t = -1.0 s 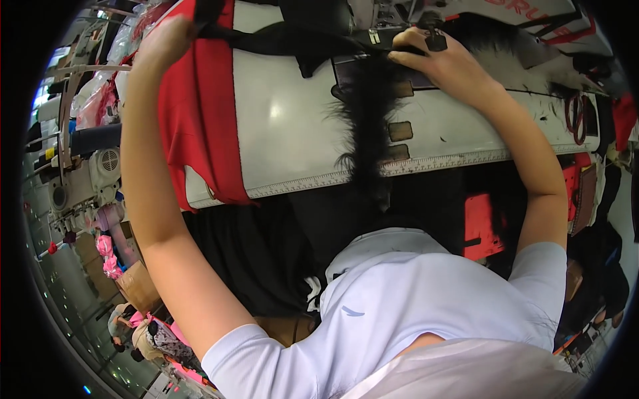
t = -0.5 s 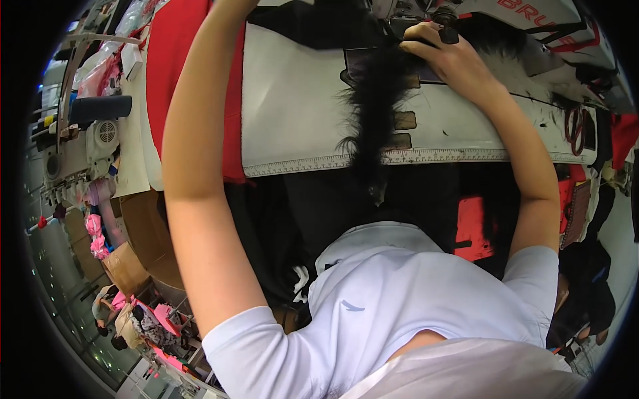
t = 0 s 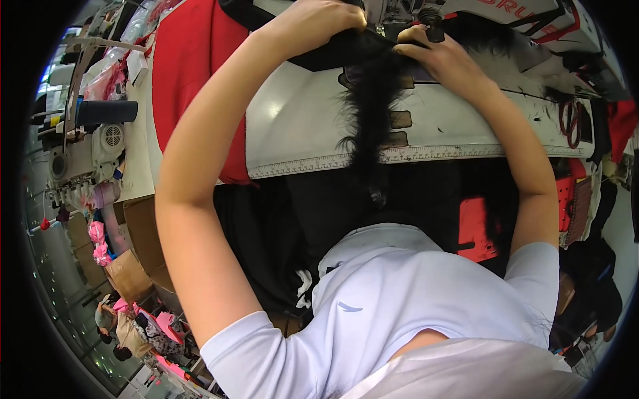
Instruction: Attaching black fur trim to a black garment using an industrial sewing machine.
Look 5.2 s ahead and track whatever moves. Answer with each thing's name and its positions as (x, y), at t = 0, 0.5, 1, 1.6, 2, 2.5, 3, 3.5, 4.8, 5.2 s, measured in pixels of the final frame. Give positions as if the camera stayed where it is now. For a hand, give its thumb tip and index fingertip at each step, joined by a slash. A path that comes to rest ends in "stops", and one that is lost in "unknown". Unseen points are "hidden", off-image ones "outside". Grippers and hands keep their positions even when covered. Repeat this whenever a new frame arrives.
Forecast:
black garment: (324, 48) (318, 41) (331, 57) (310, 20) (318, 8) (321, 8) (319, 11) (320, 12) outside outside
black fur trim strip: (373, 102) (372, 105) (372, 103) (375, 110) (361, 104) (373, 101) (378, 103) (376, 109) (367, 103) (375, 108)
left hand: (344, 27)/(361, 25) (294, 19)/outside (358, 41)/(351, 30) (367, 59)/(376, 45) (357, 51)/(358, 42) (371, 57)/(368, 44) (363, 57)/(369, 48) (373, 61)/(372, 56) (365, 44)/(363, 43) (371, 56)/(374, 52)
right hand: (420, 56)/(398, 46) (416, 53)/(400, 44) (415, 54)/(400, 45) (411, 60)/(398, 48) (411, 61)/(397, 48) (417, 61)/(397, 46) (408, 61)/(397, 47) (405, 60)/(400, 45) (398, 44)/(408, 31) (423, 54)/(427, 45)

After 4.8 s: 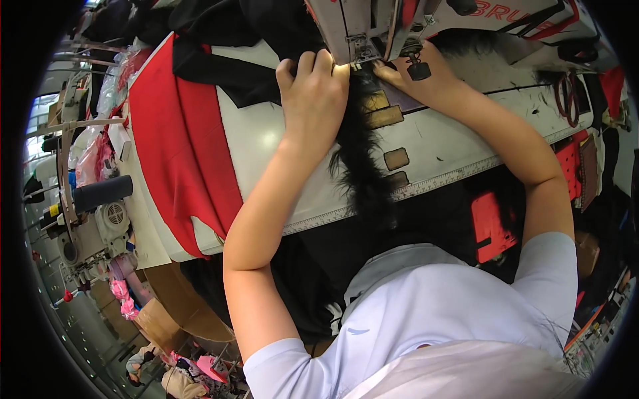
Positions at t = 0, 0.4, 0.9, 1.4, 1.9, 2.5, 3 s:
black garment: (278, 35) (282, 32) (284, 35) (289, 28) (276, 26) (274, 24) (270, 24)
left hand: (339, 78)/(337, 78) (349, 92)/(351, 87) (348, 94)/(348, 88) (344, 79)/(343, 80) (335, 76)/(337, 73) (333, 90)/(332, 90) (334, 89)/(343, 76)
right hand: (374, 67)/(382, 50) (403, 73)/(406, 60) (381, 82)/(375, 75) (380, 76)/(392, 62) (374, 75)/(388, 64) (372, 75)/(389, 61) (407, 64)/(417, 53)

